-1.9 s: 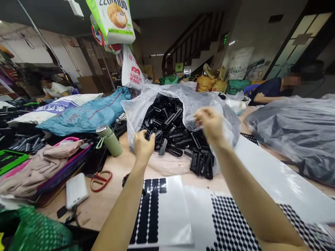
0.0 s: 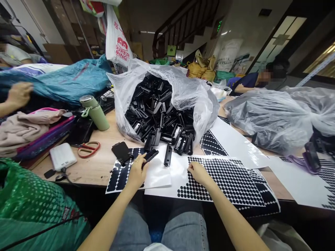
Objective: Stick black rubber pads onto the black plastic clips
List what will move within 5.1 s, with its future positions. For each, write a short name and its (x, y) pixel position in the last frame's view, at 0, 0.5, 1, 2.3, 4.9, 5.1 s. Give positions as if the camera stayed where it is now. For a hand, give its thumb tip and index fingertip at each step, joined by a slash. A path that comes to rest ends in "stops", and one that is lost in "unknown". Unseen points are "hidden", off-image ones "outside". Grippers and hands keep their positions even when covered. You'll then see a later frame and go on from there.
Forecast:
black plastic clip: (149, 157) (153, 178) (149, 182) (128, 181) hidden hidden
black plastic clip: hidden hidden hidden hidden (144, 143) (134, 145)
left hand: (147, 162)/(149, 164) (156, 168)/(155, 175) (149, 173)/(148, 179) (128, 172)/(130, 179) (151, 144)/(151, 143) (139, 146)/(140, 145)
right hand: (191, 168)/(192, 171) (163, 171)/(164, 176) (156, 167)/(156, 167) (140, 172)/(146, 176) (152, 155)/(153, 154) (149, 158)/(149, 160)

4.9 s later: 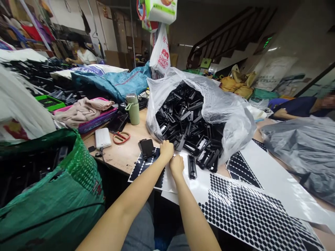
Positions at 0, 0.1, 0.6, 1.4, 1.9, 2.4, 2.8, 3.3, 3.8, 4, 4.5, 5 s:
black plastic clip: (170, 144) (162, 143) (145, 161) (157, 181) (160, 183) (163, 182) (165, 183) (166, 185) (175, 185) (176, 186) (176, 187) (165, 155)
left hand: (176, 146)/(176, 146) (167, 145)/(167, 144) (144, 155)/(142, 158) (154, 171)/(157, 177) (159, 173)/(160, 180) (162, 173)/(163, 180) (165, 173)/(164, 181) (166, 174)/(166, 181) (175, 177)/(173, 182) (176, 177)/(175, 182) (177, 178)/(178, 185) (171, 156)/(170, 154)

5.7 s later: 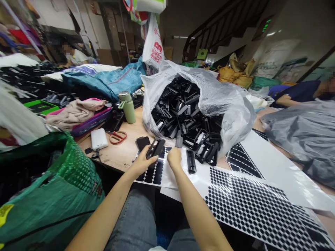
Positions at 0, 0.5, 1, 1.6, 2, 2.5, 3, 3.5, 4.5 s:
black plastic clip: (152, 149) (131, 160) (150, 163) (169, 165) (181, 170) (184, 171) (185, 172) (182, 170) (184, 175)
black plastic clip: (158, 149) (141, 164) (161, 172) (166, 176) (173, 184) (176, 185) (178, 186) (181, 181) (177, 187)
left hand: (159, 155)/(156, 145) (135, 169)/(138, 161) (159, 179)/(160, 171) (163, 167)/(167, 174) (179, 172)/(181, 178) (182, 174)/(183, 180) (184, 176)/(184, 182) (180, 174)/(181, 177) (178, 177)/(181, 182)

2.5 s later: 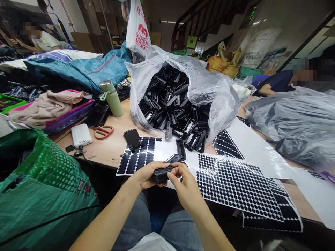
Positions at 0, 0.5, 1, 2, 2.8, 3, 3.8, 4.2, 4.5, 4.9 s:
black plastic clip: (164, 174) (165, 176) (170, 171) (165, 178) hidden hidden hidden hidden hidden hidden
black plastic clip: (181, 149) (181, 149) (181, 149) (181, 149) (181, 149) (178, 147) (159, 161) (159, 164) (156, 166) (151, 164)
left hand: (169, 164)/(170, 169) (171, 165)/(172, 171) (168, 164)/(169, 167) (166, 167)/(169, 171) (121, 153)/(114, 144) (193, 153)/(184, 148) (155, 157)/(157, 155) (155, 159)/(159, 158) (154, 160)/(158, 158) (147, 160)/(151, 158)
right hand: (171, 172)/(170, 179) (173, 173)/(171, 178) (197, 167)/(197, 168) (177, 172)/(176, 178) (170, 181)/(173, 179) (192, 180)/(193, 180) (200, 154)/(200, 154) (177, 156)/(177, 159) (163, 162)/(162, 166) (159, 145)/(161, 145)

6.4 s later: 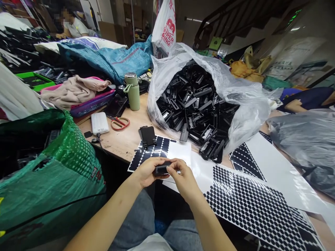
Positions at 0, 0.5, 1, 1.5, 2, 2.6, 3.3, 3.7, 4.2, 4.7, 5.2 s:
black plastic clip: (164, 169) (166, 170) (174, 169) (164, 137) hidden hidden hidden hidden hidden hidden hidden
black plastic clip: (184, 133) (184, 133) (184, 133) (184, 133) (184, 133) (191, 151) (182, 171) (168, 166) (161, 163) (166, 170) (167, 173)
round black rubber pad: hidden hidden hidden hidden (212, 186) (211, 175) hidden hidden hidden hidden hidden
black rubber pad strip: hidden hidden hidden hidden hidden hidden hidden (173, 140) (174, 151) (177, 170) (178, 173)
left hand: (167, 161)/(171, 160) (167, 161)/(172, 160) (170, 162)/(174, 161) (169, 132)/(173, 129) unknown
right hand: (169, 166)/(169, 170) (170, 167)/(170, 172) (186, 167)/(189, 165) (213, 184)/(214, 188) (215, 185)/(215, 189) (215, 175)/(213, 179) (193, 171)/(191, 176) (175, 142)/(177, 141) (177, 147)/(177, 152) (182, 167)/(185, 172) (185, 170)/(185, 175)

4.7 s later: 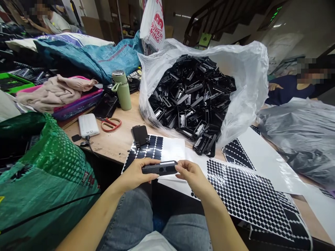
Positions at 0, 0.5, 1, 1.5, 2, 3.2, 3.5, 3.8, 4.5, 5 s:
black plastic clip: (160, 169) (162, 172) (30, 155) hidden hidden hidden hidden hidden hidden hidden
black plastic clip: hidden hidden hidden hidden (178, 118) (152, 160) (156, 169) (157, 172) (159, 173) (174, 172)
left hand: (158, 175)/(161, 163) (160, 178)/(163, 165) (58, 164)/(40, 148) (192, 138)/(187, 128) (181, 126)/(178, 123) (149, 165)/(155, 155) (156, 173)/(162, 163) (156, 176)/(163, 166) (158, 178)/(165, 168) (173, 176)/(178, 167)
right hand: (175, 164)/(178, 169) (178, 167)/(179, 172) (175, 168)/(182, 164) (190, 176)/(194, 173) (191, 166)/(191, 167) (169, 157)/(171, 162) (172, 165)/(174, 169) (173, 168)/(174, 172) (173, 168)/(174, 174) (209, 181)/(209, 184)

